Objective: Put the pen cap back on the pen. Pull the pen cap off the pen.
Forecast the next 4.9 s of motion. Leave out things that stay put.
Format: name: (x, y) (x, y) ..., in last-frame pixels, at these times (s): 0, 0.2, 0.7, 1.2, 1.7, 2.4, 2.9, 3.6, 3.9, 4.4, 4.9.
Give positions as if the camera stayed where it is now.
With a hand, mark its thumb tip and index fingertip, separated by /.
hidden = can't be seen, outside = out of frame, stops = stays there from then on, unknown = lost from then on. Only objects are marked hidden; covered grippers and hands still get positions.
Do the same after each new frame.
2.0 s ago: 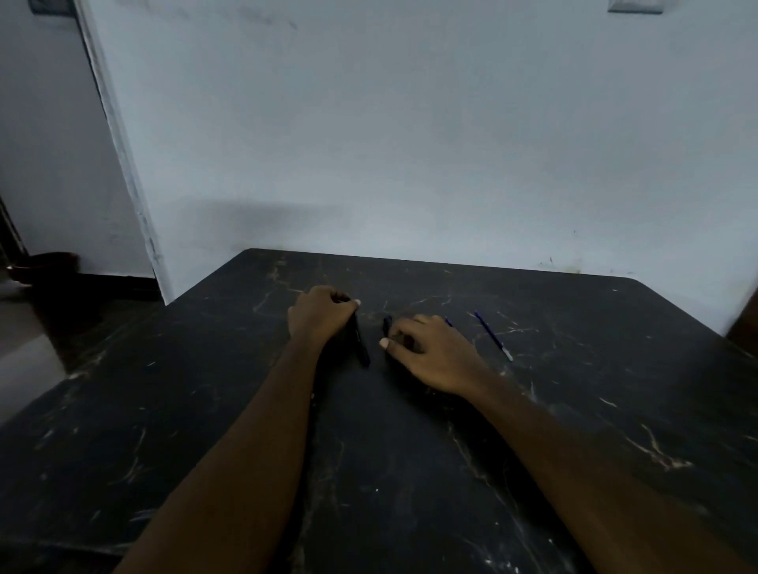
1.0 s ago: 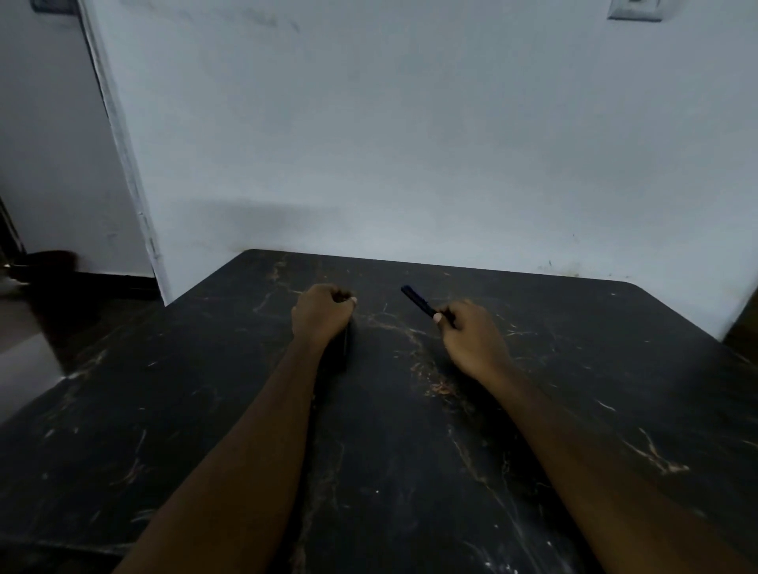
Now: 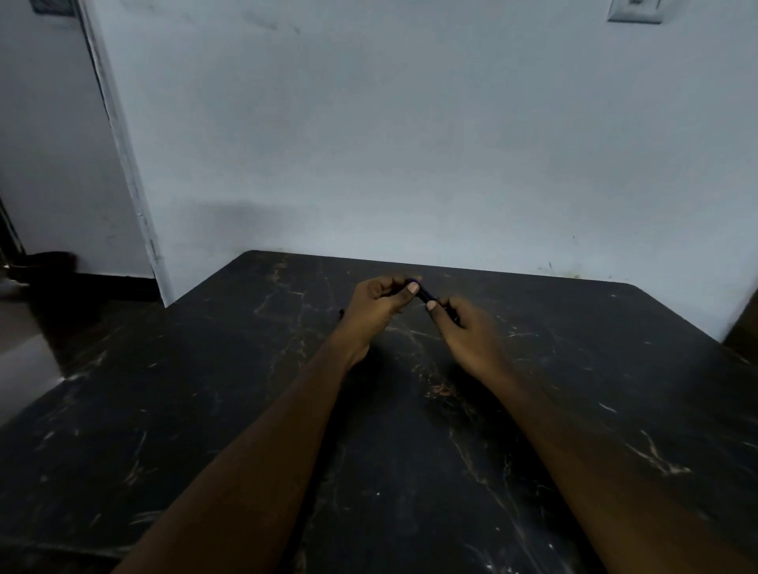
black pen barrel: (447, 312) (448, 314) (450, 310) (463, 318) (465, 317) (460, 312) (446, 331) (455, 311) stops
black pen cap: (419, 290) (422, 293) (422, 290) (402, 283) (411, 332) stops
black pen grip with blue tip: hidden hidden hidden (440, 306) (447, 303) (436, 291) (425, 294) (430, 285) (426, 287) (418, 289) (419, 289)
left hand: (415, 286)/(420, 279) (415, 289)/(423, 280) (415, 289)/(422, 282) (391, 277)/(393, 272) (408, 313)/(404, 315) (418, 285)/(420, 290) (421, 276)/(431, 275) (419, 276)/(425, 273) (419, 281)/(418, 278) (421, 278)/(419, 287) (420, 279)/(419, 284)
right hand: (432, 303)/(434, 316) (434, 306)/(437, 322) (433, 299)/(432, 319) (443, 310)/(444, 320) (452, 313)/(454, 312) (446, 306)/(443, 311) (439, 299)/(424, 315) (444, 296)/(433, 306) (440, 297)/(428, 307) (434, 301)/(429, 316) (434, 303)/(430, 314)

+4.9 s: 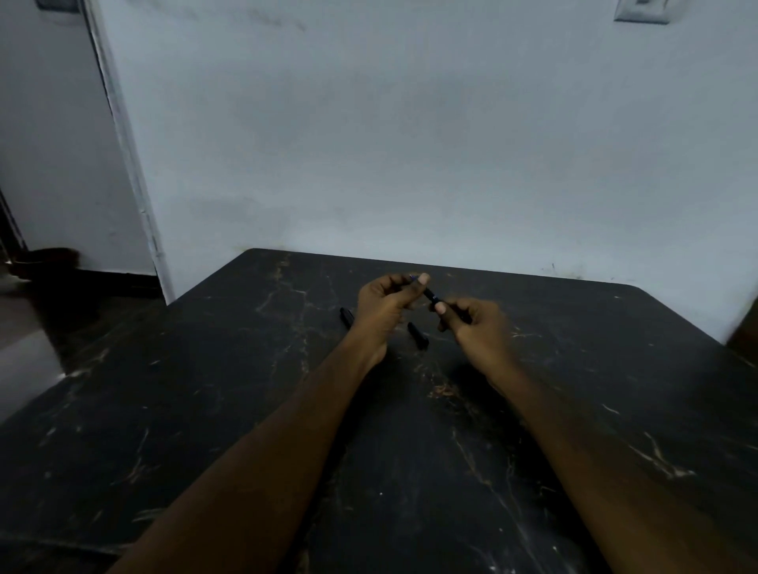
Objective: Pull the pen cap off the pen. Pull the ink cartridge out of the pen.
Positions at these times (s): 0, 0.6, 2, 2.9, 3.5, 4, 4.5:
black pen barrel: (454, 311) (455, 311) (499, 297) (475, 304) (455, 315) (475, 307) (460, 307)
black pen grip with blue tip: (423, 289) (422, 287) (396, 321) (395, 334) stops
blue ink cartridge: hidden hidden (476, 271) (448, 282) (426, 291) (398, 283) (427, 315)
left hand: (423, 278)/(423, 283) (424, 279)/(424, 285) (411, 318)/(397, 313) (414, 277)/(414, 291) (410, 269)/(415, 275) (367, 257)/(372, 264) (406, 273)/(410, 286)
right hand: (438, 303)/(433, 314) (436, 304)/(433, 310) (487, 284)/(481, 287) (460, 294)/(453, 299) (436, 305)/(433, 311) (458, 303)/(456, 301) (428, 304)/(438, 318)

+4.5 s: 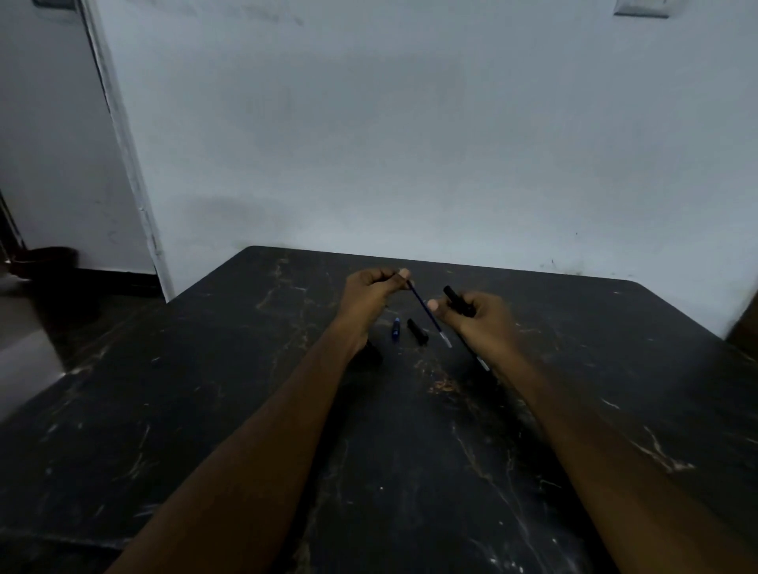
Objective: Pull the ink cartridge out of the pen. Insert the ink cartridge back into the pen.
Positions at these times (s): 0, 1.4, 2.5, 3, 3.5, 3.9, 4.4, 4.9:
black pen barrel: (461, 303) (520, 322) (473, 324) (466, 302) (465, 305) (461, 310) stops
blue ink cartridge: (428, 311) (503, 336) hidden hidden hidden hidden hidden hidden
blue ink cartridge: (473, 352) (473, 352) (467, 344) (442, 313) (417, 289) (397, 279) (406, 280) (408, 282)
left hand: (407, 269)/(411, 282) (412, 291)/(409, 292) (411, 290)/(410, 294) (419, 275)/(420, 289) (393, 263)/(399, 276) (366, 260)/(373, 266) (376, 260)/(379, 265) (381, 261)/(385, 267)
right hand: (429, 300)/(438, 314) (498, 324)/(519, 345) (461, 333)/(487, 346) (440, 301)/(454, 324) (442, 288)/(439, 303) (448, 303)/(444, 309) (447, 309)/(448, 301) (444, 312)/(447, 297)

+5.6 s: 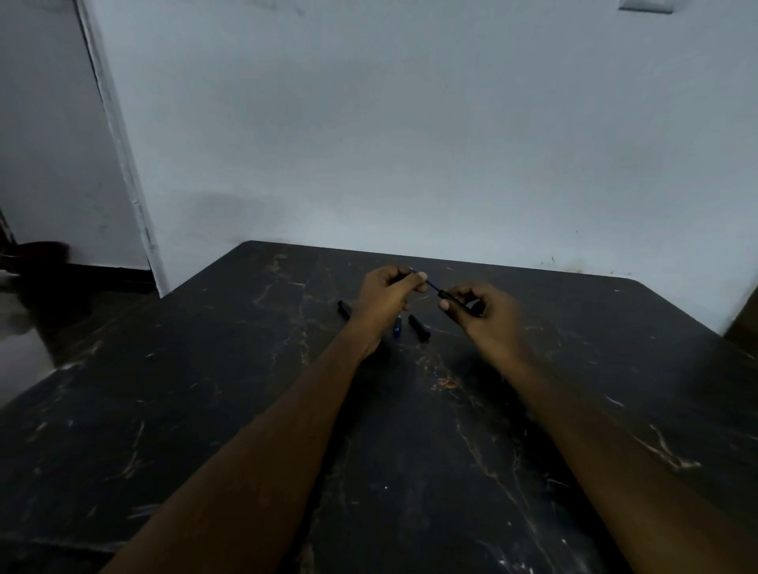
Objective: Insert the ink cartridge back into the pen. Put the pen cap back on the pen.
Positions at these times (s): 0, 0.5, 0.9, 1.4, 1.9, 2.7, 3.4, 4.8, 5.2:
black pen grip with blue tip: (397, 328) (397, 328) (397, 328) (394, 315) (390, 261) (400, 264) (403, 267) (426, 275) (426, 280)
blue ink cartridge: (431, 286) (434, 291) (439, 275) (444, 274) (441, 276) (431, 283) (428, 286) hidden hidden
left hand: (421, 273)/(424, 281) (425, 280)/(427, 291) (406, 284)/(406, 283) (405, 312)/(393, 313) (385, 257)/(392, 263) (401, 259)/(402, 262) (407, 261)/(406, 263) (429, 275)/(428, 267) (419, 268)/(418, 279)
right hand: (441, 301)/(447, 294) (445, 299)/(446, 297) (451, 290)/(453, 291) (457, 288)/(458, 295) (451, 291)/(453, 297) (445, 297)/(449, 297) (439, 302)/(444, 297) (447, 293)/(447, 292) (443, 297)/(445, 291)

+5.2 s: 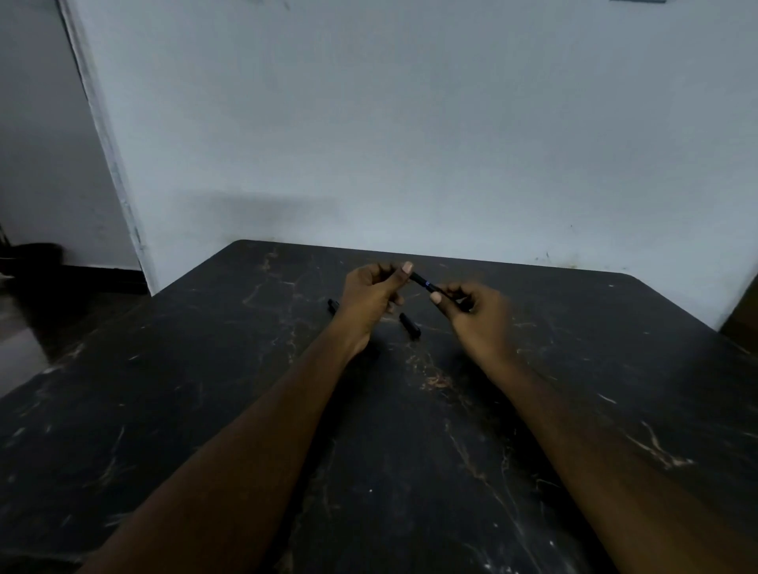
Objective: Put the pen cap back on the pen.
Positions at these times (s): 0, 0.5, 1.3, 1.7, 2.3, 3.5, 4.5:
left hand: (408, 266)/(408, 276) (405, 257)/(403, 272) (405, 262)/(406, 275) (411, 257)/(409, 272) (416, 265)/(417, 273) (417, 266)/(422, 275) (429, 315)/(410, 310)
right hand: (434, 294)/(435, 288) (434, 293)/(437, 287) (435, 292)/(436, 290) (435, 292)/(439, 286) (434, 294)/(437, 289) (436, 291)/(434, 304) (445, 290)/(447, 297)

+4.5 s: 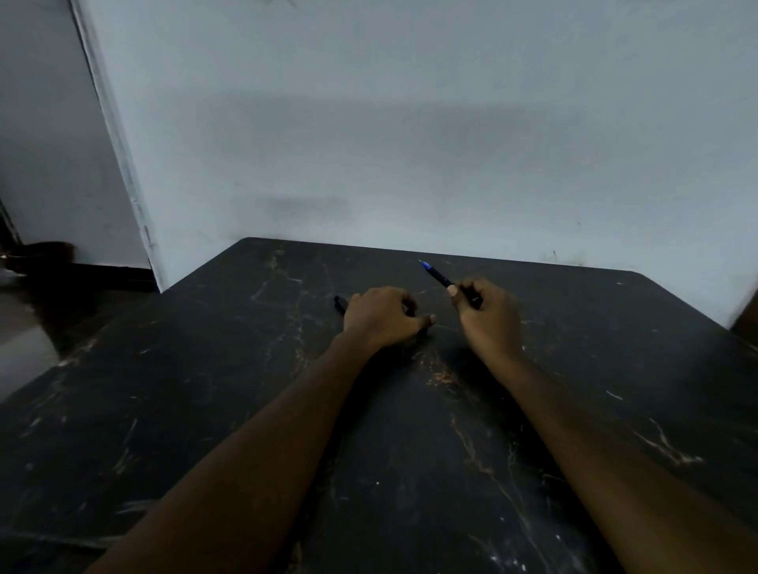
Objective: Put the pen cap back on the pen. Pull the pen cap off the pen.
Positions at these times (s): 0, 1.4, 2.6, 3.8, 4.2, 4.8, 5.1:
black pen barrel: (467, 296) (473, 296) (455, 300) (451, 303) (453, 321) (445, 354) (438, 354)
black pen cap: (413, 317) (395, 263) (420, 278) (416, 283) (423, 313) (427, 327) (422, 321)
black capped pen: (342, 307) (342, 307) (342, 307) (342, 307) (377, 335) (410, 341) hidden
left hand: (435, 311)/(416, 307) (381, 255)/(384, 258) (407, 266)/(408, 263) (400, 270)/(400, 264) (371, 306)/(367, 295) (430, 303)/(415, 298) (437, 322)/(428, 299)
right hand: (452, 287)/(453, 293) (457, 288)/(460, 291) (439, 294)/(440, 292) (437, 295)/(440, 302) (435, 317)/(445, 316) (480, 296)/(482, 310) (486, 310)/(500, 328)

